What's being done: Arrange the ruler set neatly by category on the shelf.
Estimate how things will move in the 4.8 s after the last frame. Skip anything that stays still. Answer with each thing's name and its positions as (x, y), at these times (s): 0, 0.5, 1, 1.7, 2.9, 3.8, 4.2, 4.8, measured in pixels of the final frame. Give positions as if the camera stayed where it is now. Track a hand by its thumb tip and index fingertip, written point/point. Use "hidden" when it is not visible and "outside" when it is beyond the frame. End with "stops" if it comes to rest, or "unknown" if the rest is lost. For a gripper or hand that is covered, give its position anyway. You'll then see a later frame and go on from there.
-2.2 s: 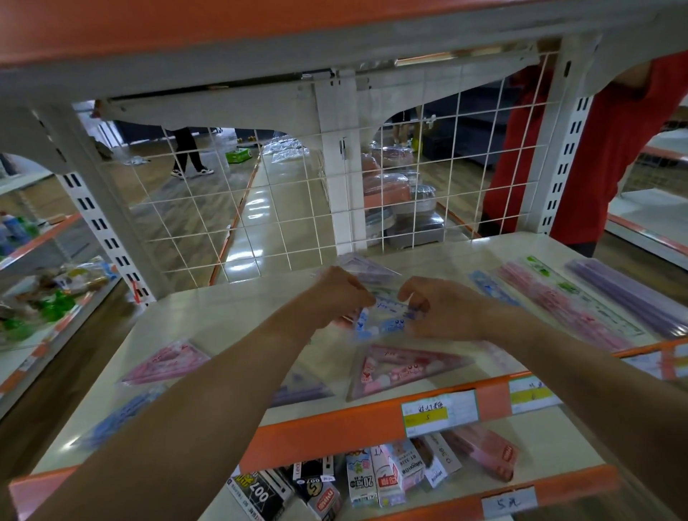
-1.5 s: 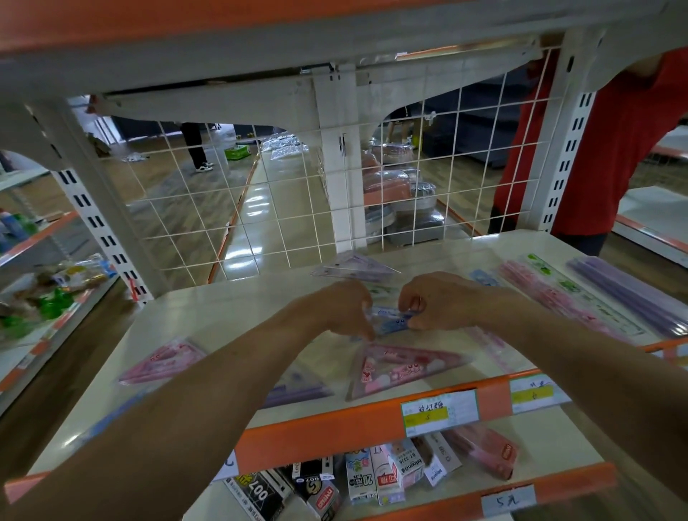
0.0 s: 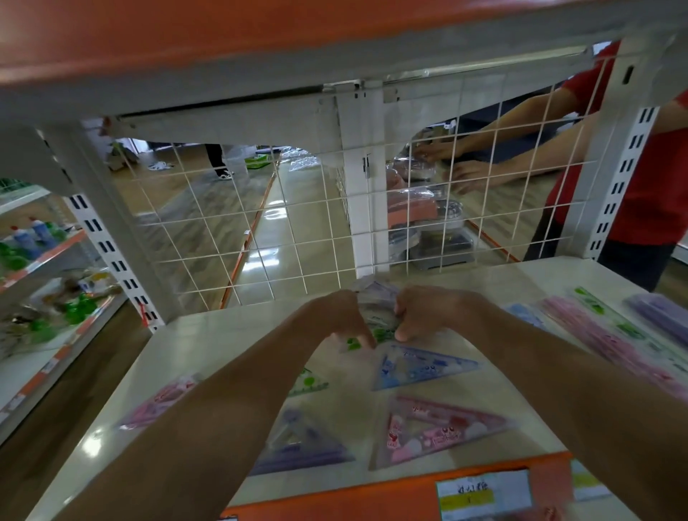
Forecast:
green triangle set square: (378, 333) (375, 332) (386, 319) (381, 329) (394, 330) stops
left hand: (375, 345)/(360, 322) (362, 329)/(355, 325) (365, 305)/(368, 305) (362, 318)/(360, 320) (368, 290)/(353, 292) (362, 293)/(352, 289) (362, 297)/(350, 283) (366, 283)/(351, 283)
right hand: (397, 335)/(399, 326) (396, 334)/(399, 326) (412, 308)/(409, 312) (417, 326)/(403, 309) (399, 309)/(400, 288) (386, 291)/(386, 285) (385, 308)/(386, 288) (384, 303)/(386, 292)

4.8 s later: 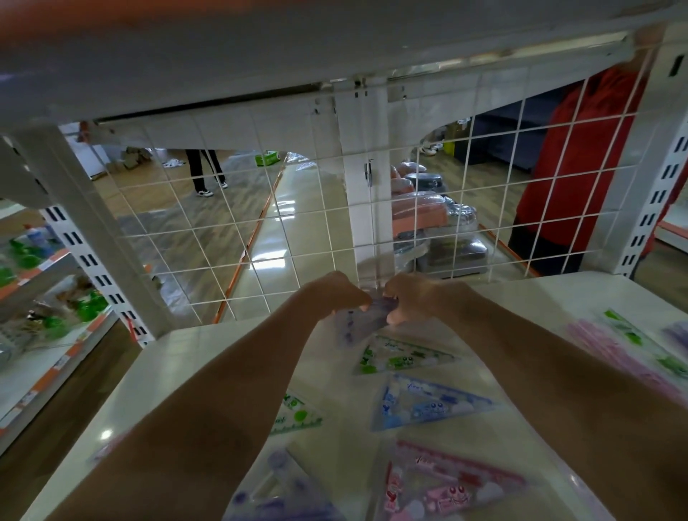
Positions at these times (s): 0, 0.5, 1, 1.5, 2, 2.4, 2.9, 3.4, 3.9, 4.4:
stack of purple set squares: (369, 316) (375, 297) (381, 303) (386, 304) (381, 298) (378, 302) (369, 296) (372, 304) (382, 299) (381, 302)
left hand: (368, 300)/(351, 299) (362, 300)/(356, 275) (379, 275)/(364, 283) (363, 279)/(364, 285) (361, 278)/(364, 284) (363, 285)/(363, 293) (356, 289)/(356, 295) (362, 297)/(348, 304) (366, 322)/(356, 303) (359, 326)/(352, 309)
right hand: (387, 321)/(390, 308) (379, 316)/(382, 301) (387, 302)/(383, 306) (393, 306)/(390, 313) (380, 297)/(388, 307) (373, 296)/(375, 301) (387, 298)/(390, 300) (395, 308)/(383, 300) (402, 310)/(392, 295) (398, 311)/(389, 294)

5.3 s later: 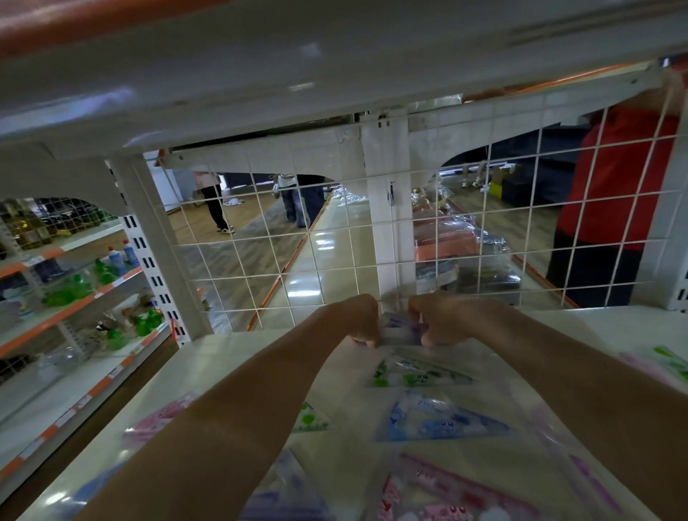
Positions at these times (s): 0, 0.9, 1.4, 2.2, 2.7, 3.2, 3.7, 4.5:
blue triangle set square: (434, 420) (434, 420) (434, 420) (434, 420) (420, 417) (430, 420) stops
left hand: (377, 341)/(368, 329) (370, 346)/(359, 330) (383, 381)/(373, 368) (385, 369)/(387, 338) (406, 431)/(416, 377) (452, 391)/(458, 346) outside/(671, 386) outside
right hand: (426, 339)/(413, 325) (427, 331)/(409, 318) (423, 382)/(430, 370) (436, 375)/(429, 343) (433, 431)/(424, 401) (490, 392)/(470, 357) outside outside

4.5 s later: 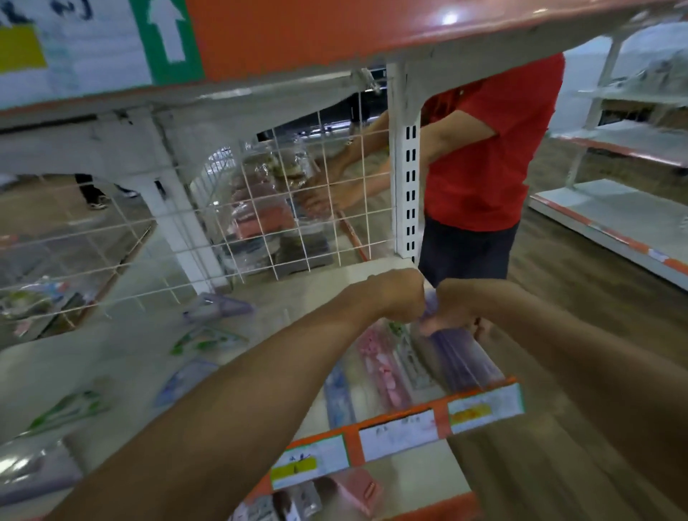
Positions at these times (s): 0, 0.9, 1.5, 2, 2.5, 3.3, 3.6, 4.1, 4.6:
stack of purple straight rulers: (454, 346) (458, 294) (447, 264) (446, 294) (446, 276) (451, 291) (442, 290) (447, 261) (395, 254)
left hand: (415, 302)/(417, 298) (456, 243)/(439, 250) (473, 252)/(454, 242) (455, 255)/(459, 261) (466, 246)/(469, 247) (470, 280)/(477, 280) (459, 278)/(472, 273) (481, 275)/(466, 278) (373, 262)/(372, 257)
right hand: (409, 342)/(426, 326) (428, 270)/(433, 267) (427, 281)/(420, 275) (440, 314)/(434, 305) (438, 314)/(453, 317) (424, 248)/(426, 239) (415, 257)/(410, 243) (462, 230)/(457, 211) (419, 256)/(411, 257)

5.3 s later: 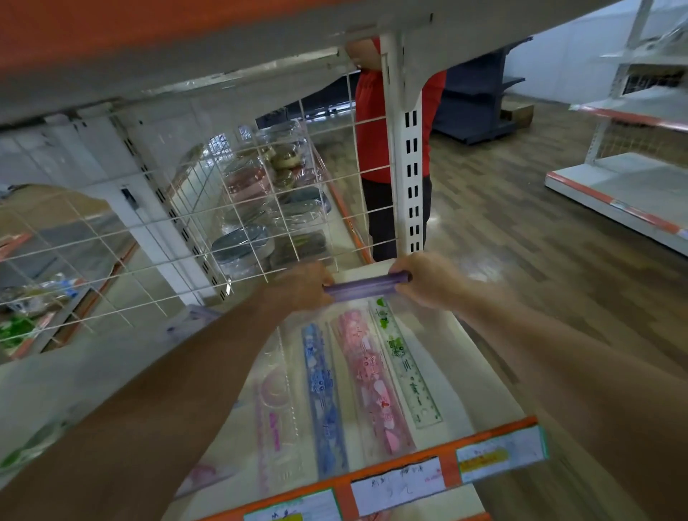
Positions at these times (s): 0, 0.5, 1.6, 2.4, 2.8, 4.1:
stack of purple straight rulers: (367, 286) (358, 267) (347, 285) (344, 286) (344, 286) (338, 295)
green patterned straight ruler: (404, 360) (404, 360) (404, 360) (404, 360) (404, 360) (437, 301)
left hand: (330, 290)/(333, 281) (332, 274)/(331, 264) (321, 297)/(316, 280) (309, 309)/(310, 289) (309, 307)/(310, 279) (378, 273)/(384, 263)
right hand: (400, 277)/(389, 279) (406, 259)/(397, 250) (379, 271)/(365, 272) (382, 279)/(361, 263) (383, 280)/(364, 261) (466, 307)/(459, 318)

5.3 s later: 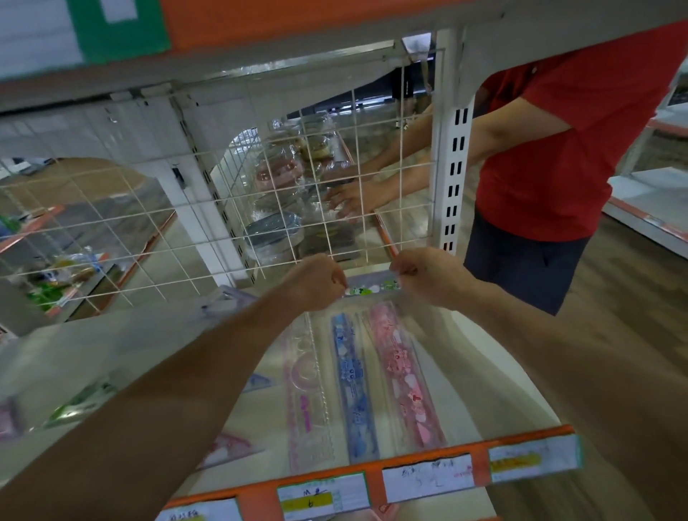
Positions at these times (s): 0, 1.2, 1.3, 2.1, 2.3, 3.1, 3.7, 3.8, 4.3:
green patterned straight ruler: (372, 288) (398, 301) stops
stack of pink straight rulers: (404, 374) (417, 371) (433, 371) (454, 335) (448, 332) (468, 309) (411, 333) (408, 333) (402, 336)
blue patterned straight ruler: (353, 387) (353, 387) (353, 387) (353, 387) (353, 387) (357, 399) (442, 402) stops
left hand: (339, 283)/(344, 286) (399, 357)/(396, 350) (421, 361)/(418, 353) (434, 325)/(429, 331) (438, 331)/(439, 330) (341, 365)/(385, 333) (404, 325)/(394, 308) (393, 325)/(389, 306) (391, 328)/(395, 329)
right hand: (406, 270)/(391, 267) (427, 322)/(462, 310) (441, 325)/(469, 312) (510, 277)/(499, 283) (435, 329)/(434, 317) (499, 309)/(487, 307) (421, 325)/(420, 330) (412, 329)/(415, 336) (389, 319)/(393, 316)

